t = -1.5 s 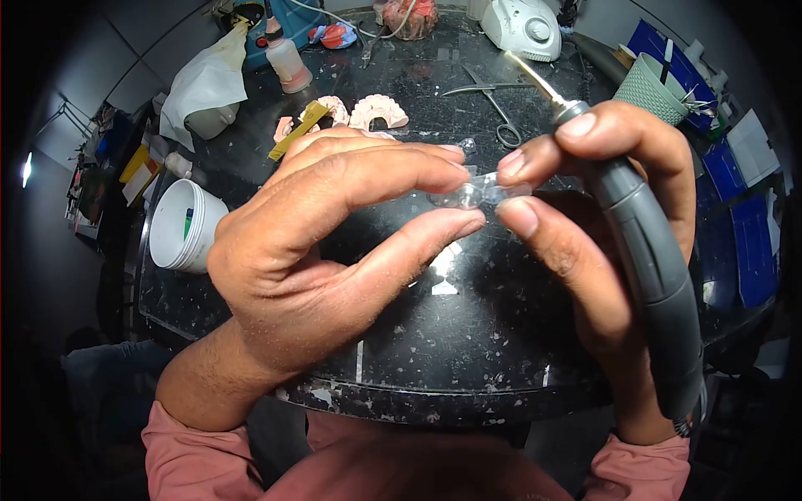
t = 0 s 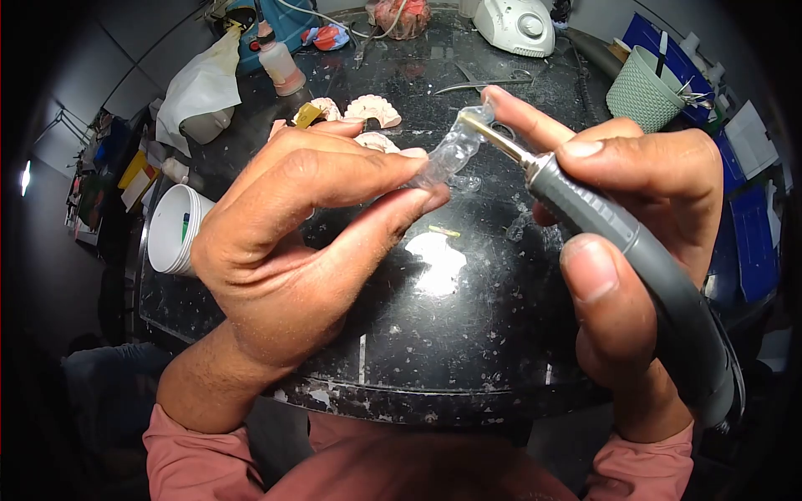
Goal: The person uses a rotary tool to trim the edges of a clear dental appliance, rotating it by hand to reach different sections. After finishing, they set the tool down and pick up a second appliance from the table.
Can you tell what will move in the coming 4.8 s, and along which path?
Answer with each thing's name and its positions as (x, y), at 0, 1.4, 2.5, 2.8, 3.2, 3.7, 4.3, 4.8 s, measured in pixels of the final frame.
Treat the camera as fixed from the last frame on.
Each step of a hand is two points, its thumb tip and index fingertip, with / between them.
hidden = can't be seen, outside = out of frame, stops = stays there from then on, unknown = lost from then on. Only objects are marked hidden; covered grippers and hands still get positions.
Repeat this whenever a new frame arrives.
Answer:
clear dental aligner: (454, 148) (450, 140) (451, 169) (454, 156) (432, 151) (443, 157) (449, 159) (399, 193)
black rotary tool handpiece: (633, 257) (653, 221) (605, 266) (642, 259) (591, 275) (570, 294) (551, 314) (675, 252)
left hand: (394, 201)/(401, 175) (382, 175)/(398, 142) (421, 172)/(414, 93) (401, 153)/(406, 105) (397, 183)/(390, 106) (422, 216)/(390, 137) (401, 204)/(371, 149) (362, 142)/(412, 100)
right hand: (578, 295)/(586, 156) (593, 178)/(577, 117) (480, 207)/(558, 182) (555, 234)/(580, 107) (517, 274)/(564, 162) (503, 325)/(545, 204) (469, 353)/(528, 216) (720, 279)/(679, 200)

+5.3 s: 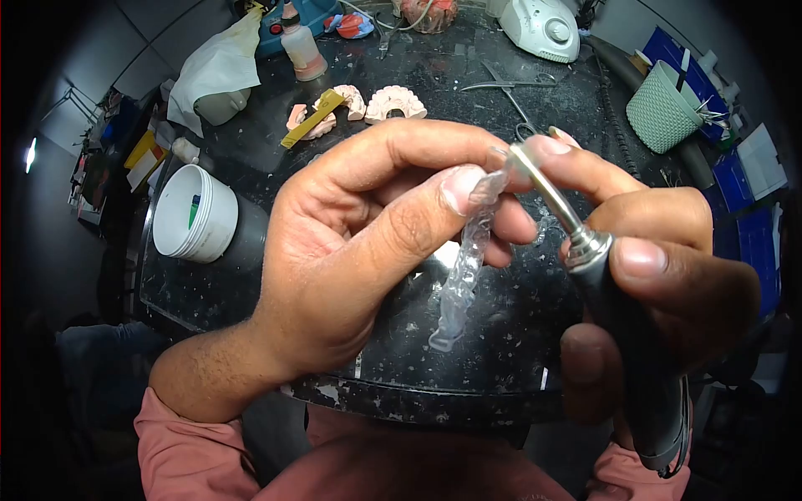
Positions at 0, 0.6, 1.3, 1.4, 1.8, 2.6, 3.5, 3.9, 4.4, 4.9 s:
clear dental aligner: (470, 250) (476, 222) (482, 191) (479, 193) (482, 195) (534, 223) (508, 178) (480, 159) stops
black rotary tool handpiece: (630, 332) (603, 366) (647, 342) (632, 343) (667, 344) (675, 290) (669, 299) (629, 314) (584, 344) (570, 351)
left hand: (474, 169)/(498, 136) (440, 183)/(461, 139) (435, 180)/(468, 145) (435, 185)/(474, 155) (445, 181)/(473, 157) (495, 288)/(515, 196) (459, 211)/(459, 128) (467, 228)/(457, 172) (466, 246)/(445, 192) (465, 241)/(442, 188)
right hand: (562, 363)/(645, 247) (519, 359)/(542, 273) (569, 387)/(628, 256) (548, 389)/(613, 253) (607, 426)/(650, 250) (561, 234)/(648, 190) (649, 323)/(680, 154) (555, 319)/(618, 193) (476, 351)/(562, 227) (468, 359)/(543, 257)

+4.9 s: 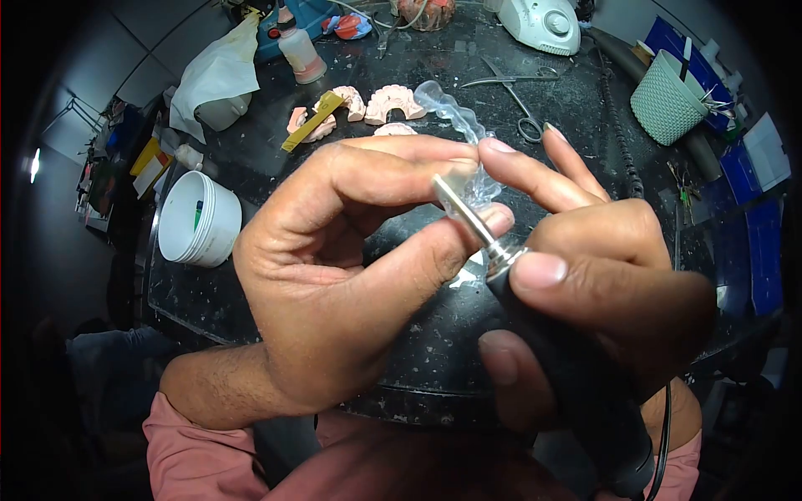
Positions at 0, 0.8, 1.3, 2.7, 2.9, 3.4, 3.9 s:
clear dental aligner: (470, 157) (474, 152) (483, 143) (496, 132) stops
black rotary tool handpiece: (570, 357) (567, 366) (577, 362) (637, 324) (639, 323) (636, 322) (602, 350)
left hand: (464, 241)/(436, 188) (464, 238)/(437, 190) (469, 240)/(444, 178) (443, 231)/(438, 155) (445, 228)/(440, 148) (442, 232)/(450, 145) (445, 224)/(445, 139)
right hand: (465, 364)/(540, 258) (461, 363)/(532, 270) (466, 348)/(537, 259) (533, 326)/(632, 194) (516, 337)/(618, 204) (562, 337)/(652, 197) (480, 353)/(567, 234)

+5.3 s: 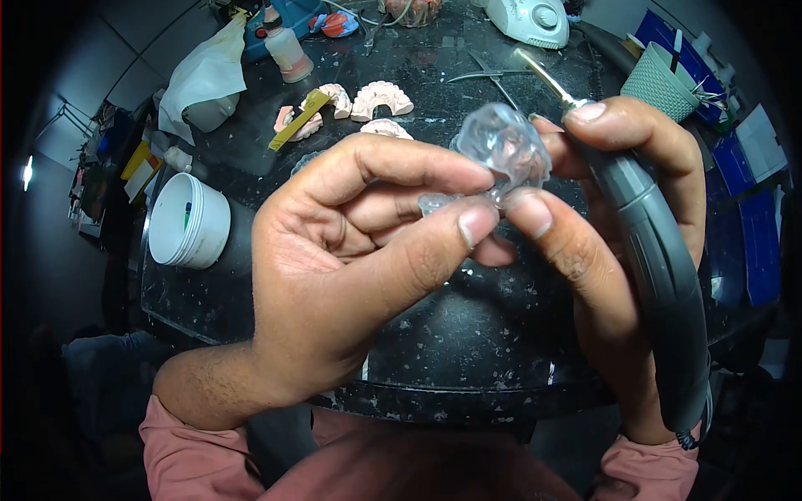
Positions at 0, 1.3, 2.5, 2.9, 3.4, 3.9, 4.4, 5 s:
clear dental aligner: (499, 157) (456, 170) (481, 191) (485, 183) (475, 178) (473, 188) (420, 203) (383, 211)
black rotary tool handpiece: (649, 244) (628, 278) (583, 361) (597, 371) (606, 370) (580, 387) (588, 388) (629, 379)
left hand: (459, 220)/(465, 166) (464, 232)/(469, 123) (475, 244)/(493, 146) (468, 232)/(483, 135) (457, 232)/(474, 128) (460, 251)/(484, 145) (447, 232)/(457, 126) (445, 230)/(463, 126)
right hand: (540, 192)/(600, 95) (496, 258)/(544, 160) (508, 341)/(609, 242) (502, 349)/(595, 257) (507, 381)/(614, 259) (461, 381)/(534, 294) (483, 370)/(548, 279) (526, 420)/(647, 260)

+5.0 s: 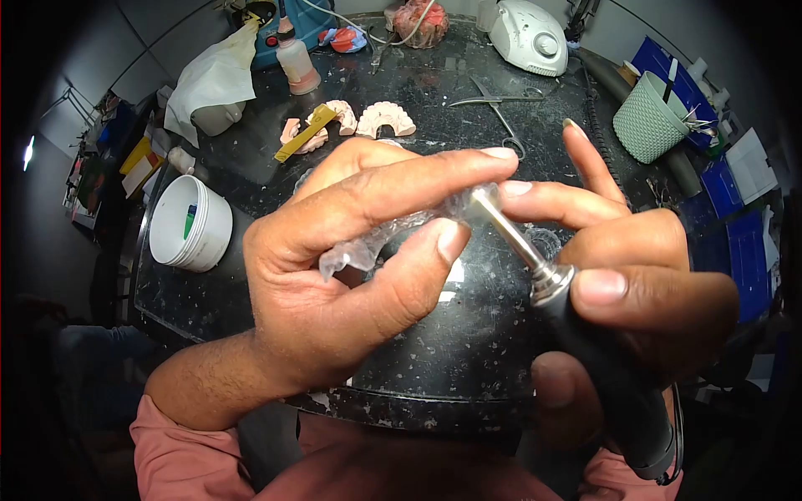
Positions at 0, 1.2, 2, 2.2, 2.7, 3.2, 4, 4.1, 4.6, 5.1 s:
clear dental aligner: (401, 229) (406, 296) (485, 238) (490, 253) (507, 244) (484, 173) (488, 186) stops
black rotary tool handpiece: (605, 369) (660, 277) (644, 270) (634, 272) (647, 259) (643, 302) (588, 334) (597, 330) (600, 333) (606, 329)
left hand: (449, 248)/(468, 156) (406, 242)/(479, 175) (466, 227)/(468, 173) (471, 247)/(474, 196) (476, 254)/(482, 199) (448, 226)/(432, 150) (456, 246)/(422, 192) (453, 248)/(419, 193) (451, 254)/(405, 207) (453, 251)/(407, 202)
right hand: (520, 407)/(618, 275) (670, 292)/(665, 140) (542, 209)/(574, 151) (544, 226)/(577, 173) (564, 206)/(583, 133) (609, 324)/(652, 164) (496, 343)/(582, 249) (491, 328)/(572, 242) (495, 349)/(599, 242) (497, 350)/(600, 236)

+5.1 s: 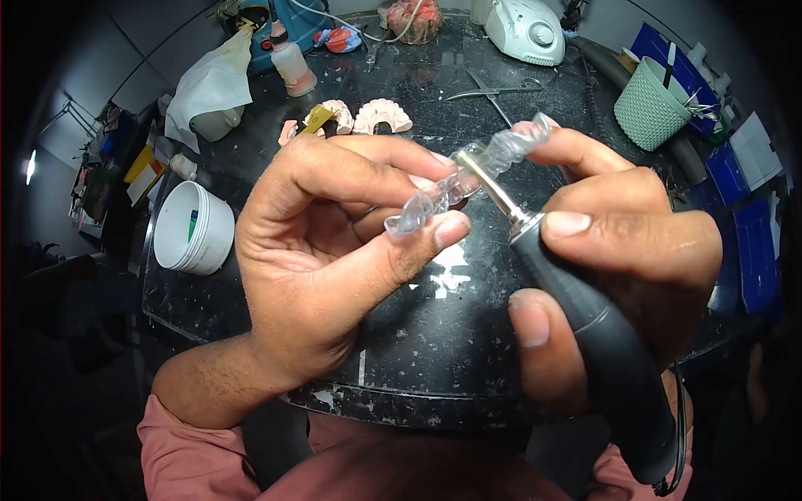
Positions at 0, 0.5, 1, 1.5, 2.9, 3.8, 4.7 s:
clear dental aligner: (467, 177) (466, 174) (463, 172) (467, 173) (448, 208) (445, 201) (450, 195)
black rotary tool handpiece: (594, 323) (585, 324) (578, 326) (588, 320) (602, 338) (586, 322) (592, 307)
left hand: (443, 244)/(391, 197) (430, 238)/(392, 200) (433, 235)/(389, 200) (430, 243)/(401, 200) (424, 220)/(423, 146) (414, 221)/(417, 148) (417, 218)/(411, 156)
right hand: (479, 346)/(583, 221) (475, 336)/(525, 248) (474, 329)/(529, 239) (465, 345)/(532, 233) (498, 367)/(547, 251) (455, 360)/(525, 241) (450, 355)/(538, 227)

